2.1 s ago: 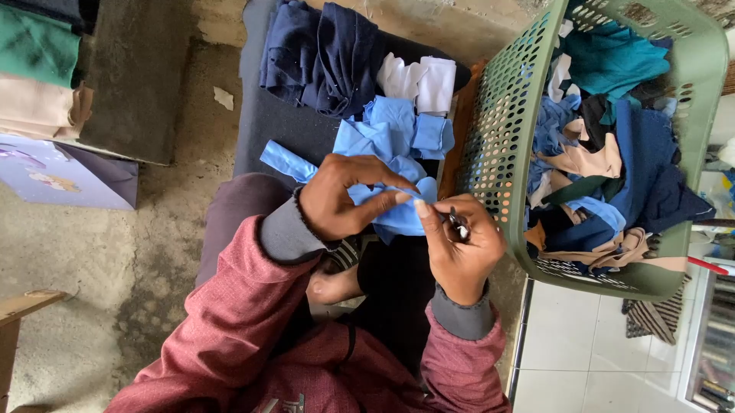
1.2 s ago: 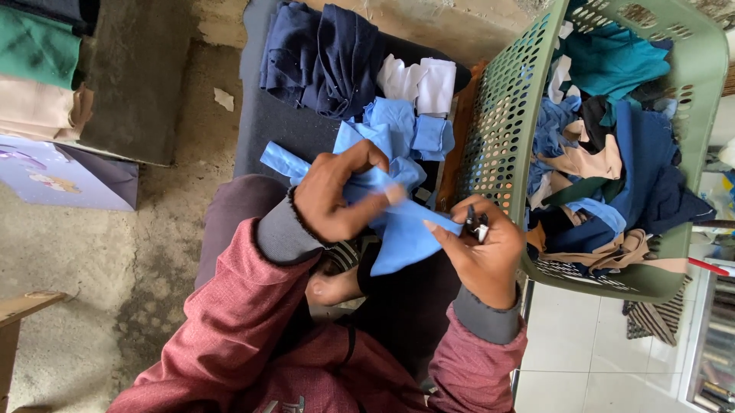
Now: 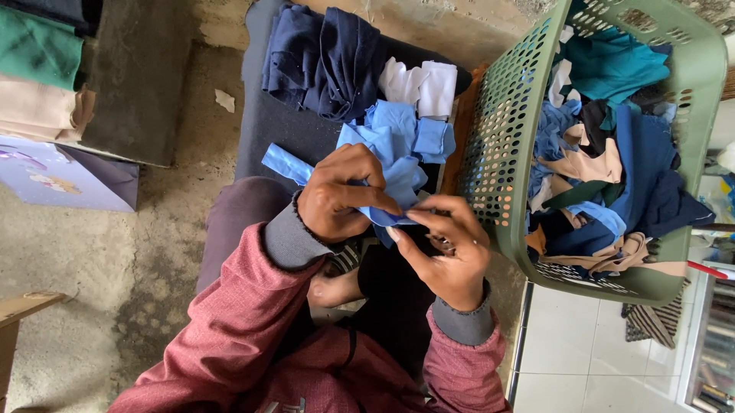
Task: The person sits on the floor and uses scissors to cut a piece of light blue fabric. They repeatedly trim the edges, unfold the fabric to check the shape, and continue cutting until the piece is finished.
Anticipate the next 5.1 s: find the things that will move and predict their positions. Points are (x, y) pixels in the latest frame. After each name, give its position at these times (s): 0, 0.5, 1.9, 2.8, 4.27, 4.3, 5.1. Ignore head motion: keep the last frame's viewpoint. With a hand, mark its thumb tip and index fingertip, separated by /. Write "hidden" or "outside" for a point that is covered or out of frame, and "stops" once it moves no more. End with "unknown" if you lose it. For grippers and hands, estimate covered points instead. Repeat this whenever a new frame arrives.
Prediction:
light blue fabric piece: (387, 213) (378, 211) (389, 213) (388, 227) (393, 232) (393, 230) (406, 211)
small black thread snips: (443, 242) (442, 242) (457, 248) (442, 232) (451, 223) (452, 224) (470, 231)
left hand: (404, 201)/(399, 214) (398, 205)/(396, 211) (409, 211)/(413, 200) (412, 219)/(417, 211) (411, 224)/(422, 215) (413, 230)/(426, 216) (400, 189)/(404, 205)
right hand: (394, 223)/(409, 206) (401, 223)/(415, 226) (414, 218)/(427, 216) (396, 238)/(414, 240) (406, 228)/(426, 225) (406, 228)/(426, 226) (447, 206)/(444, 211)

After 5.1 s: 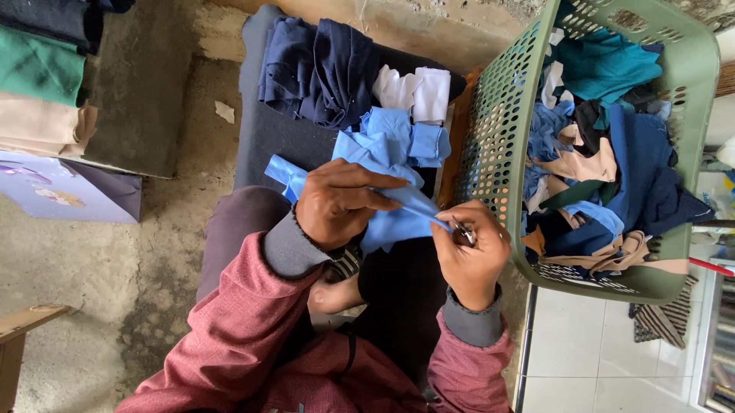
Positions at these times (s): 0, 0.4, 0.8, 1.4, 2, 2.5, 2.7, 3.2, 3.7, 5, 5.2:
light blue fabric piece: (400, 215) (411, 201) (396, 212) (396, 194) (430, 182) (411, 206) (404, 220) (369, 215) (371, 206) (402, 191) (403, 182)
small black thread snips: (464, 233) (473, 259) (455, 235) (477, 224) (518, 250) (469, 217) (459, 213) (435, 232) (437, 229) (452, 246) (453, 228)
left hand: (392, 193)/(396, 209) (390, 187)/(388, 197) (380, 174)/(383, 171) (357, 149)/(361, 149) (321, 135)/(326, 145) (416, 220)/(423, 167) (396, 199)/(402, 187) (359, 158)/(361, 179) (347, 145)/(353, 157) (403, 216)/(423, 209) (392, 195)/(405, 194)
right hand: (441, 209)/(437, 214) (464, 214)/(460, 226) (409, 221)/(422, 223) (440, 203)/(456, 213) (533, 217)/(521, 225) (433, 195)/(453, 207) (410, 207)/(440, 226) (394, 245)/(404, 245) (402, 235)/(409, 237) (435, 203)/(447, 203) (445, 192)/(440, 184)

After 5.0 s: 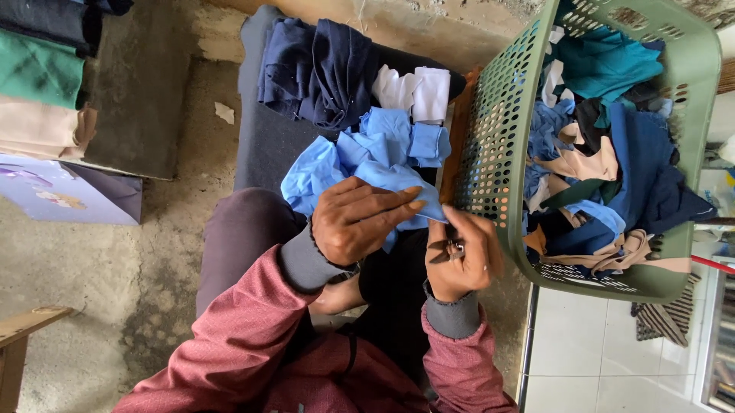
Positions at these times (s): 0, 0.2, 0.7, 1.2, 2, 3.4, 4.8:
light blue fabric piece: (402, 192) (402, 182) (430, 200) (433, 211) (398, 232) (387, 244) (379, 237)
small black thread snips: (452, 247) (454, 229) (500, 265) (494, 274) (465, 254) (450, 254) (423, 251)
left hand: (403, 217)/(423, 210) (392, 196)/(405, 195) (371, 188)/(381, 198) (381, 186)/(393, 170) (400, 207)/(399, 198) (403, 240)/(406, 230) (402, 246)/(406, 237)
right hand: (435, 203)/(447, 204) (445, 193)/(440, 184) (486, 211)/(488, 228) (476, 213)/(467, 255) (416, 233)/(425, 225) (500, 263)/(424, 230) (428, 261)/(412, 283)

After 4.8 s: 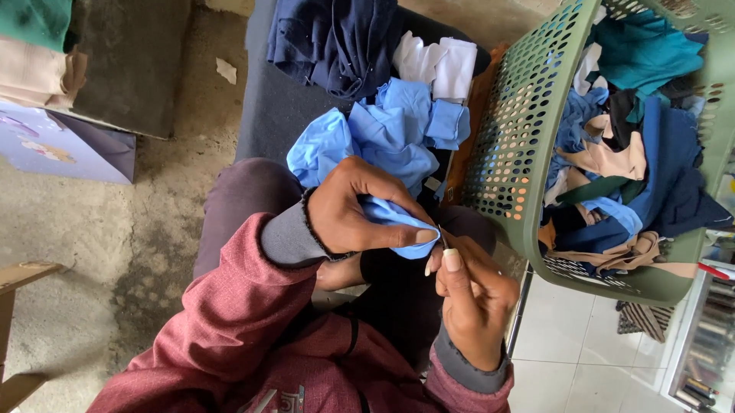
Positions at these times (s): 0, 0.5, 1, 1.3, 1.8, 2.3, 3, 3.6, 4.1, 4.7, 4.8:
right hand: (451, 254)/(430, 275) (449, 248)/(431, 276) (447, 246)/(430, 276) (447, 243)/(430, 274) (450, 244)/(432, 274) (445, 239)/(431, 276) (448, 243)/(429, 267) (452, 239)/(435, 270) (448, 241)/(424, 243) (448, 238)/(427, 257) (447, 240)/(425, 258)

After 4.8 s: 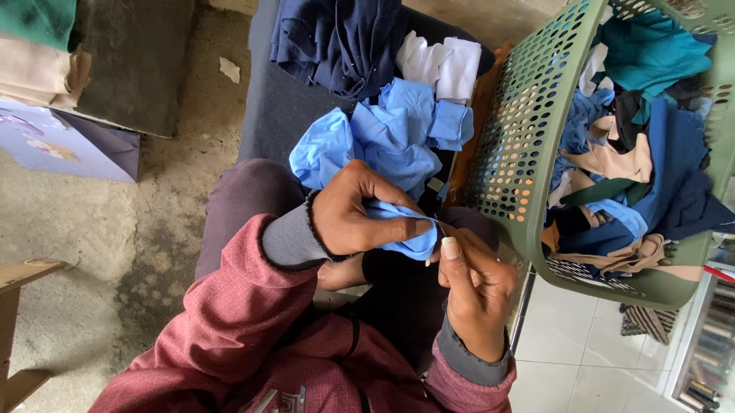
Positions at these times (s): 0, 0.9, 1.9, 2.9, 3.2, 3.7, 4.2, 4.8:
small black thread snips: (443, 233) (443, 232) (444, 227) (467, 257) (474, 265) (454, 252) (447, 251) (444, 247)
left hand: (426, 228)/(422, 232) (425, 230)/(421, 235) (424, 222)/(420, 230) (432, 237)/(441, 228) (434, 246)/(439, 235) stops
right hand: (449, 243)/(427, 260) (450, 242)/(429, 230) (453, 239)/(433, 264) (452, 245)/(447, 250) (482, 274)/(461, 250) (461, 266)/(455, 245) (457, 261)/(443, 253) (455, 255)/(443, 252)

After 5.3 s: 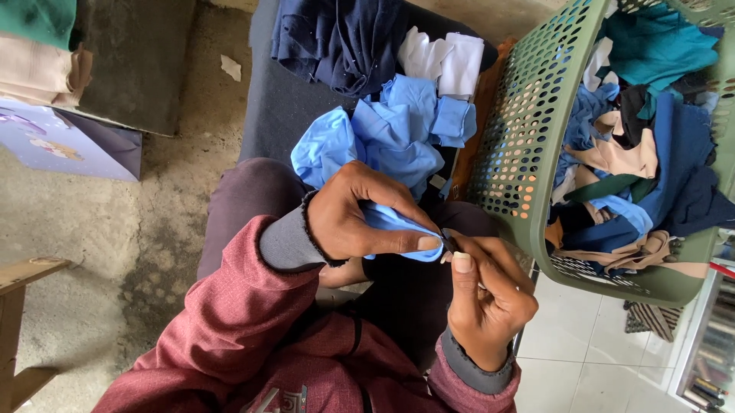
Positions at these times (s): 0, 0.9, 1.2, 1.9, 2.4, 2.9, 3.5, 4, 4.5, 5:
light blue fabric piece: (402, 227) (402, 227) (402, 228) (400, 229) (400, 230) (407, 220) (403, 182) (408, 153) (421, 151) (456, 229)
small black thread snips: (450, 244) (447, 243) (451, 244) (443, 242) (446, 242) (457, 236) (439, 194) (492, 219) (554, 206) (528, 216)
left hand: (433, 245)/(437, 235) (430, 245)/(436, 236) (431, 246)/(436, 237) (428, 248)/(433, 239) (429, 247)/(433, 240) (428, 218)/(433, 216) (433, 182)/(438, 190) (404, 36)/(386, 69) (377, 49)/(373, 69) (459, 233)/(482, 186)
right hand: (461, 251)/(448, 241) (456, 250)/(446, 242) (461, 251)/(453, 238) (453, 250)/(446, 239) (455, 248)/(447, 235) (419, 226)/(436, 219) (420, 189)/(418, 202) (459, 218)/(467, 232) (525, 202)/(518, 209) (467, 227)/(484, 202)

